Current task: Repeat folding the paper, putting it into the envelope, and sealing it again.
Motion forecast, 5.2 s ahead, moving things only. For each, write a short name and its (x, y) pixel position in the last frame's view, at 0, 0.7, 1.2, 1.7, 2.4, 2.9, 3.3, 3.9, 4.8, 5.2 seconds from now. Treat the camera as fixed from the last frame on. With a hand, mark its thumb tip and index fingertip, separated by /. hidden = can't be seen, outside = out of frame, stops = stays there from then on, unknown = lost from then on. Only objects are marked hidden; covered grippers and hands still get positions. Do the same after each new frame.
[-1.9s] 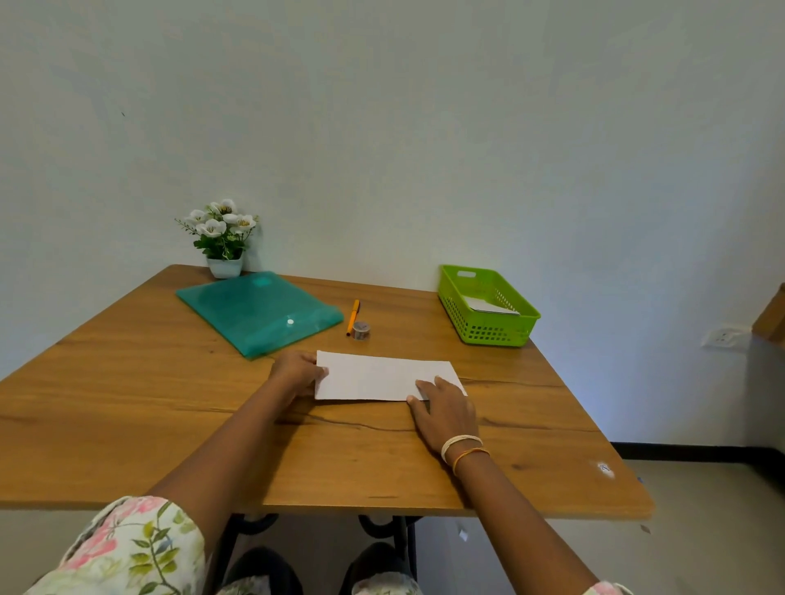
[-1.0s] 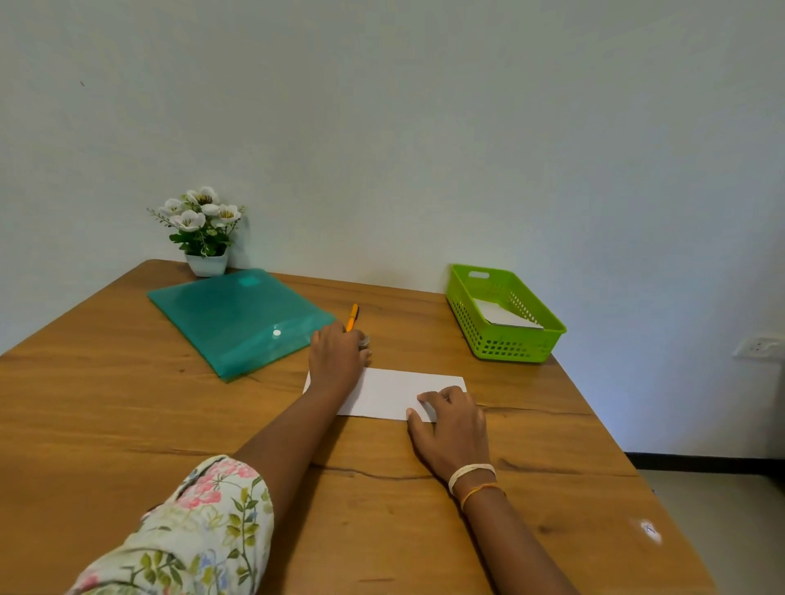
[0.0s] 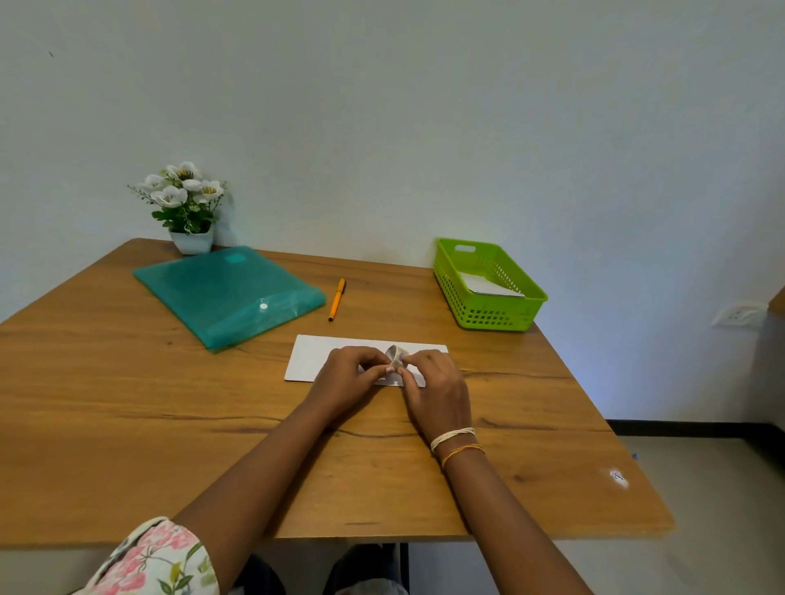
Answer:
left hand: (388, 365)/(392, 362) (387, 369)/(394, 363) (387, 372)/(397, 364) (385, 373)/(398, 365) (391, 375)/(402, 368) (395, 380)/(400, 377) (389, 375)/(397, 371) (393, 379)/(394, 374) (393, 380)/(396, 371) (390, 374)/(387, 371)
right hand: (405, 368)/(405, 363) (398, 377)/(401, 348) (400, 377)/(397, 361) (403, 373)/(402, 371) (405, 375)/(405, 373) (403, 380)/(410, 379) (397, 375)/(404, 370) (399, 378)/(404, 377) (411, 370)/(412, 372) (398, 374)/(406, 379)

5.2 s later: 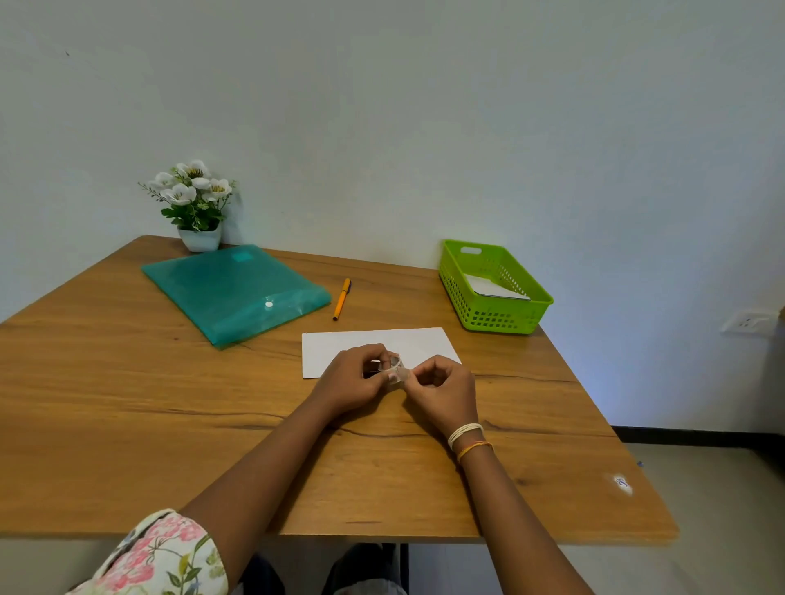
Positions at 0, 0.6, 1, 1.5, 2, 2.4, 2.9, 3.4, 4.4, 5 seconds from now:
left hand: (393, 373)/(391, 371) (391, 373)/(389, 366) (389, 373)/(398, 353) (396, 378)/(393, 347) (402, 379)/(393, 367) (392, 369)/(395, 370) (390, 365)/(397, 366) (390, 366)/(397, 366) (379, 354)/(389, 365) (382, 354)/(388, 365)
right hand: (401, 374)/(409, 379) (410, 374)/(415, 375) (410, 372)/(404, 368) (403, 376)/(398, 371) (399, 372)/(407, 368) (403, 371)/(404, 366) (401, 373)/(402, 366) (402, 374)/(404, 367) (391, 362)/(391, 363) (389, 359)/(391, 364)

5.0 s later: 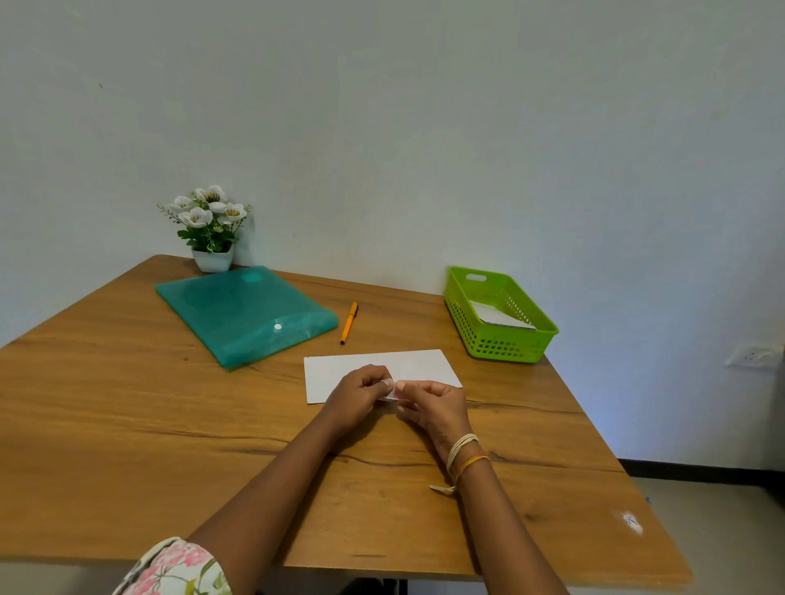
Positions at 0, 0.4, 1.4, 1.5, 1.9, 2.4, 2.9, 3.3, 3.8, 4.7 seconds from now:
small roll of patterned tape: (385, 389) (387, 388) (385, 403) (384, 395) (379, 342) (381, 349) stops
small pink stamp-like piece of tape: hidden hidden (434, 373) (435, 381) (446, 381) (454, 374) (449, 375) (449, 387) (454, 388) (448, 386)
left hand: (389, 380)/(395, 392) (386, 377)/(392, 391) (392, 395)/(387, 404) (392, 390)/(387, 395) (384, 349)/(380, 340) (424, 361)/(427, 355) (444, 374)/(446, 377) (446, 380)/(449, 380) (440, 393)/(434, 364) (432, 388)/(428, 359)
right hand: (397, 386)/(399, 390) (400, 386)/(403, 386) (433, 376)/(434, 369) (435, 382)/(435, 373) (443, 379)/(446, 381) (455, 374)/(470, 374) (475, 383)/(474, 375) (452, 383)/(450, 383) (454, 389)/(460, 388) (469, 383)/(462, 376)

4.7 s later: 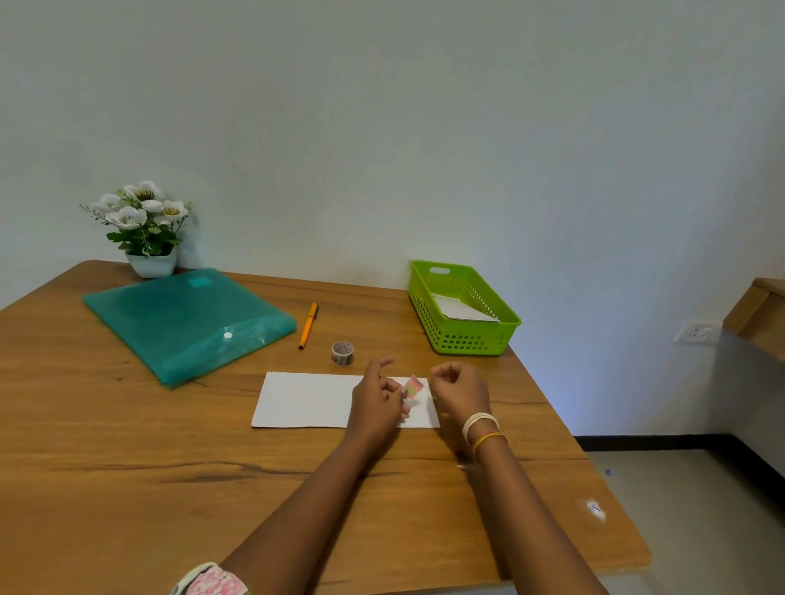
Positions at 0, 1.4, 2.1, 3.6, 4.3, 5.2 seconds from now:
white envelope: (343, 400) (343, 400) (343, 400) (343, 405) (384, 465) (439, 349)
small pink stamp-like piece of tape: (413, 386) (419, 385) (421, 386) (418, 385) (403, 390) (421, 292)
left hand: (397, 390)/(392, 360) (400, 402)/(406, 376) (406, 408)/(417, 373) (403, 397)/(375, 374) (391, 420)/(362, 405) (419, 393)/(417, 391)
right hand: (434, 382)/(428, 376) (427, 389)/(423, 393) (439, 390)/(445, 392) (439, 408)/(424, 391) (424, 425)/(441, 387) (444, 353)/(447, 351)

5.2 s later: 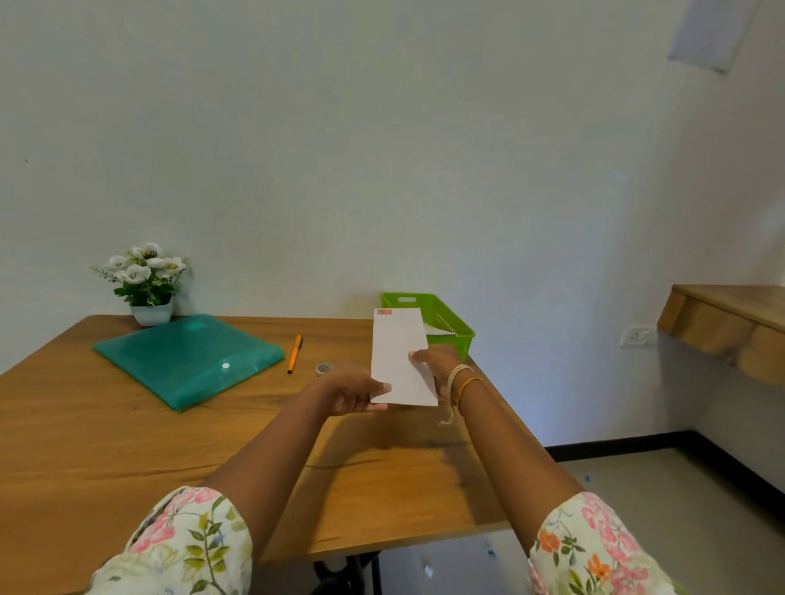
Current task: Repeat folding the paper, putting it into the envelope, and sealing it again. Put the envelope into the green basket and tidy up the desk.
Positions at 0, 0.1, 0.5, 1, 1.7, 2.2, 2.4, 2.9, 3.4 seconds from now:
white envelope: (401, 355) (399, 350) (424, 316) (424, 323) (427, 329) stops
small roll of patterned tape: (324, 369) (324, 369) (324, 369) (324, 369) (324, 369) (329, 370) (337, 363) (350, 354) (360, 345)
small pink stamp-like piece of tape: (384, 312) (375, 316) (404, 299) hidden hidden hidden hidden hidden hidden
orange pen: (294, 353) (294, 353) (294, 353) (294, 353) (294, 353) (294, 353) (294, 353) (294, 353) (308, 340)
left hand: (389, 390)/(388, 391) (393, 379)/(392, 378) (419, 335)/(414, 330) (415, 330)/(410, 324) (316, 356)/(326, 345) (261, 371)/(244, 350) (241, 380)/(232, 369) (217, 382)/(206, 384) (327, 356)/(317, 352)
right hand: (407, 359)/(411, 359) (410, 365)/(415, 365) (440, 334)/(442, 328) (442, 322)/(447, 320) (344, 368)/(349, 361) (322, 375)/(325, 366) (331, 368)/(333, 360) (341, 360)/(357, 346) (353, 349)/(365, 339)

